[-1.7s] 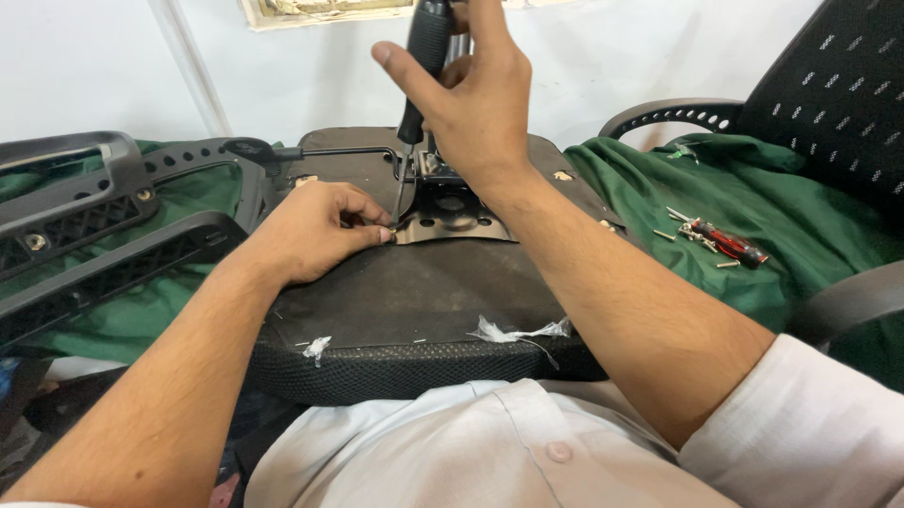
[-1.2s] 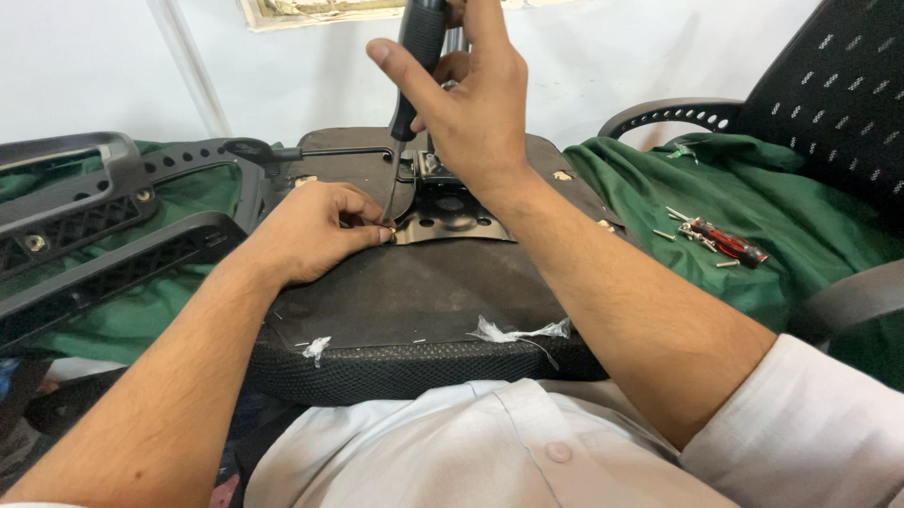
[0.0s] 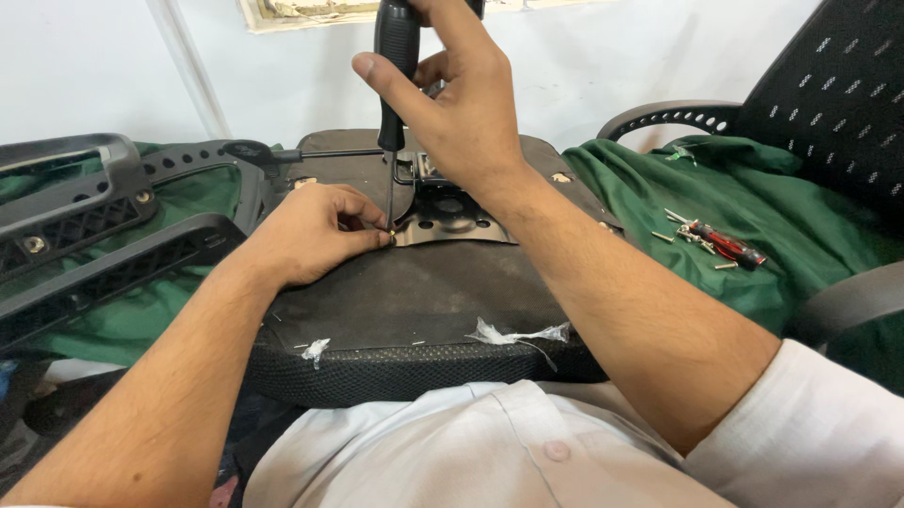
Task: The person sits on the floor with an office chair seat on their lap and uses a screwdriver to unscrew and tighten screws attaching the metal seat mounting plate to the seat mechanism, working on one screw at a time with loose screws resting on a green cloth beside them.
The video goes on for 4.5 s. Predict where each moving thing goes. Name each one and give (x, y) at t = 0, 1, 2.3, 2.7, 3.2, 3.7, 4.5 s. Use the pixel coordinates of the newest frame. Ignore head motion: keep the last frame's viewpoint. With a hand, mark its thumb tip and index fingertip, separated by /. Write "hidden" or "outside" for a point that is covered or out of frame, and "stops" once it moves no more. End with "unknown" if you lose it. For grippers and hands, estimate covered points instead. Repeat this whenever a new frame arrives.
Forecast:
black-handled screwdriver: (394, 111) (385, 107) (400, 119) (400, 121) (400, 117) (393, 116) (437, 101)
left hand: (387, 240)/(384, 227) (388, 244)/(364, 240) (375, 239)/(371, 234) stops
right hand: (367, 65)/outside (373, 86)/outside (382, 77)/(411, 6) (369, 78)/(399, 11) (369, 90)/(399, 15) (375, 91)/(382, 14) (432, 68)/outside

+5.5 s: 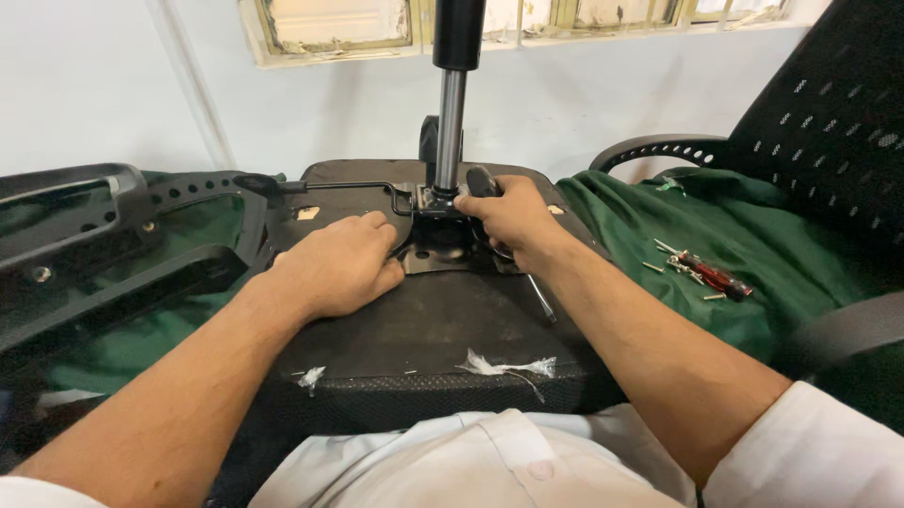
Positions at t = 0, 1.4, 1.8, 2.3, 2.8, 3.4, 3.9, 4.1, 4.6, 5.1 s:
black-handled screwdriver: (511, 241) (523, 246) (492, 184) (435, 156) (418, 153) (401, 152) (412, 153) (404, 154) (396, 154) (410, 156)
left hand: (397, 268)/(378, 256) (386, 266)/(380, 259) (383, 268)/(383, 256) (385, 269)/(384, 257) (394, 268)/(384, 255) (389, 270)/(383, 252) (393, 269)/(385, 254) (394, 270)/(383, 255) (383, 270)/(381, 252) (339, 245)/(342, 231)
right hand: (458, 199)/(469, 209) (517, 188)/(505, 197) (515, 137)/(515, 123) (435, 116)/(487, 60) (394, 122)/(449, 51) (381, 113)/(413, 41) (384, 124)/(433, 44) (382, 136)/(414, 46) (380, 137)/(400, 50) (392, 112)/(419, 36)

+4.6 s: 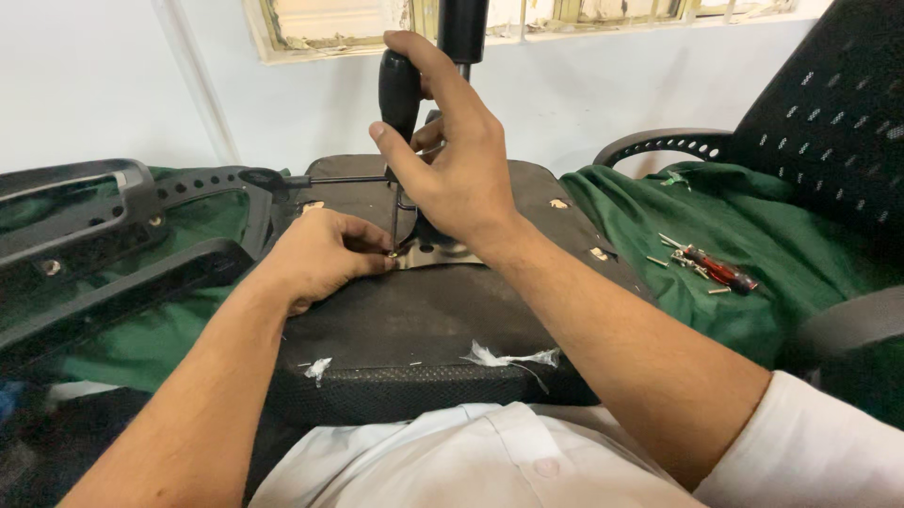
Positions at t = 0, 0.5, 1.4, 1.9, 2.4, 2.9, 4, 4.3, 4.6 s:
left hand: (386, 267)/(383, 249) (341, 242)/(344, 228) (352, 244)/(356, 230) (353, 244)/(357, 231) (354, 246)/(361, 230) (363, 256)/(368, 244) (394, 266)/(382, 255) (391, 262)/(386, 249) (349, 244)/(371, 228)
right hand: (381, 132)/(400, 42) (392, 106)/(420, 28) (405, 109)/(400, 24) (400, 104)/(407, 40) (379, 120)/(385, 31) (389, 127)/(376, 46) (393, 128)/(396, 57) (389, 124)/(397, 44) (386, 136)/(386, 51)

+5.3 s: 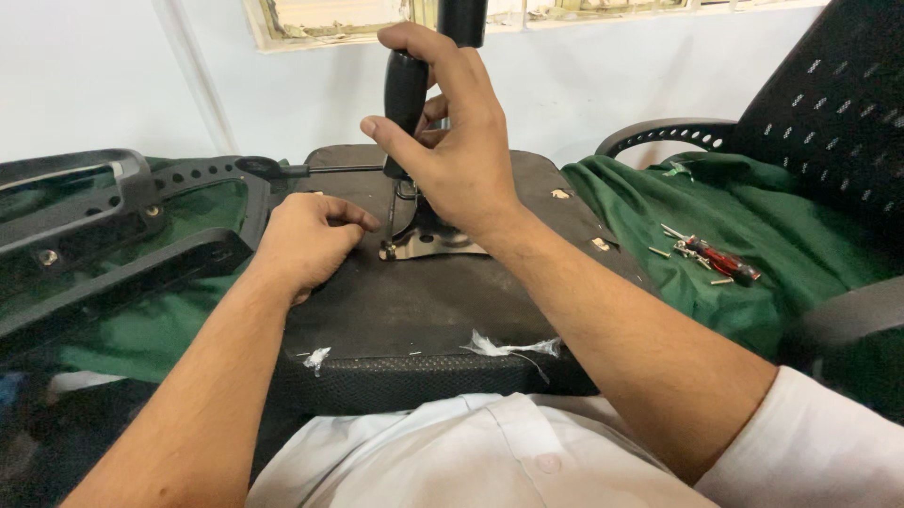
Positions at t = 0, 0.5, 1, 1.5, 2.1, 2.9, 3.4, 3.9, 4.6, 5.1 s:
left hand: (352, 236)/(366, 226) (356, 236)/(369, 230) (358, 239)/(368, 233) (374, 251)/(383, 240) (368, 243)/(373, 230) (363, 245)/(370, 233) (362, 244)/(370, 234) (364, 245)/(369, 236) (386, 253)/(384, 238) (358, 239)/(369, 223)
right hand: (371, 124)/(385, 43) (365, 115)/(372, 37) (373, 99)/(381, 37) (360, 94)/(376, 29) (381, 82)/(388, 21) (380, 94)/(392, 24) (384, 99)/(402, 31) (380, 97)/(415, 37) (369, 96)/(401, 35) (398, 99)/(405, 20)

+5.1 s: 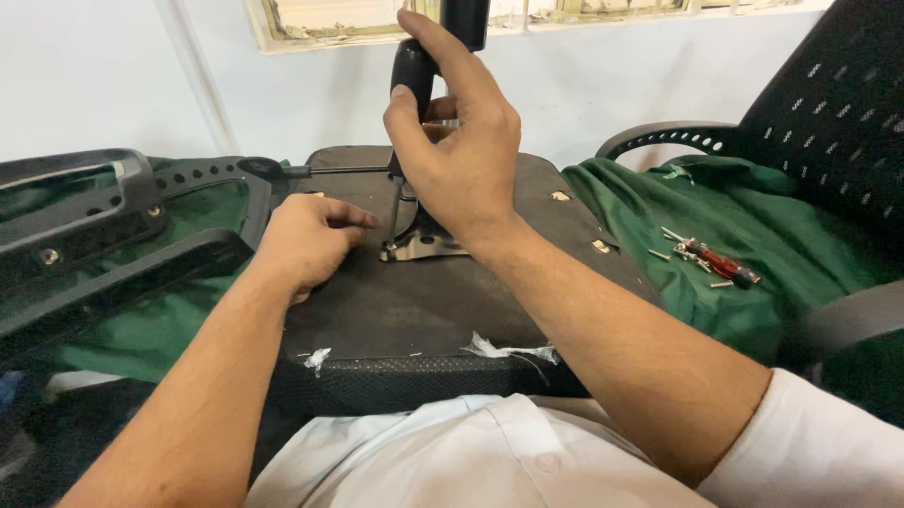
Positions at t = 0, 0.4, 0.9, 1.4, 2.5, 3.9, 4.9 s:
black-handled screwdriver: (401, 143) (395, 139) (406, 130) (407, 138) (408, 144) (423, 148) (388, 152)
left hand: (360, 239)/(370, 223) (358, 238)/(368, 223) (379, 252)/(385, 233) (378, 255)/(383, 237) (343, 241)/(361, 218) (379, 257)/(380, 240) (386, 256)/(386, 243)
right hand: (400, 100)/(408, 22) (385, 92)/(406, 13) (410, 81)/(418, 16) (400, 85)/(418, 21) (407, 85)/(420, 30) (427, 96)/(444, 31) (364, 143)/(399, 45)

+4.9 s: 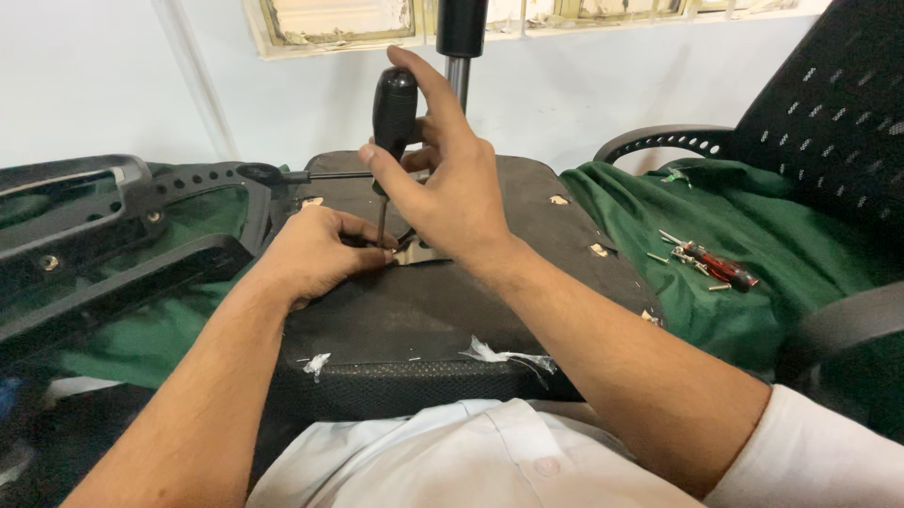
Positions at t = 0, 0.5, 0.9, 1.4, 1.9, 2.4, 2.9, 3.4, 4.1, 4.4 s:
black-handled screwdriver: (387, 157) (425, 139) (418, 146) (406, 143) (411, 146) (403, 148) (401, 146) (395, 145) (391, 151) (404, 142)
right hand: (363, 147)/(398, 51) (406, 114)/(465, 23) (392, 125)/(446, 31) (408, 119)/(430, 30) (404, 115)/(423, 32) (385, 114)/(408, 36) (376, 111)/(402, 20) (380, 120)/(397, 38) (391, 127)/(424, 29) (407, 104)/(437, 35)

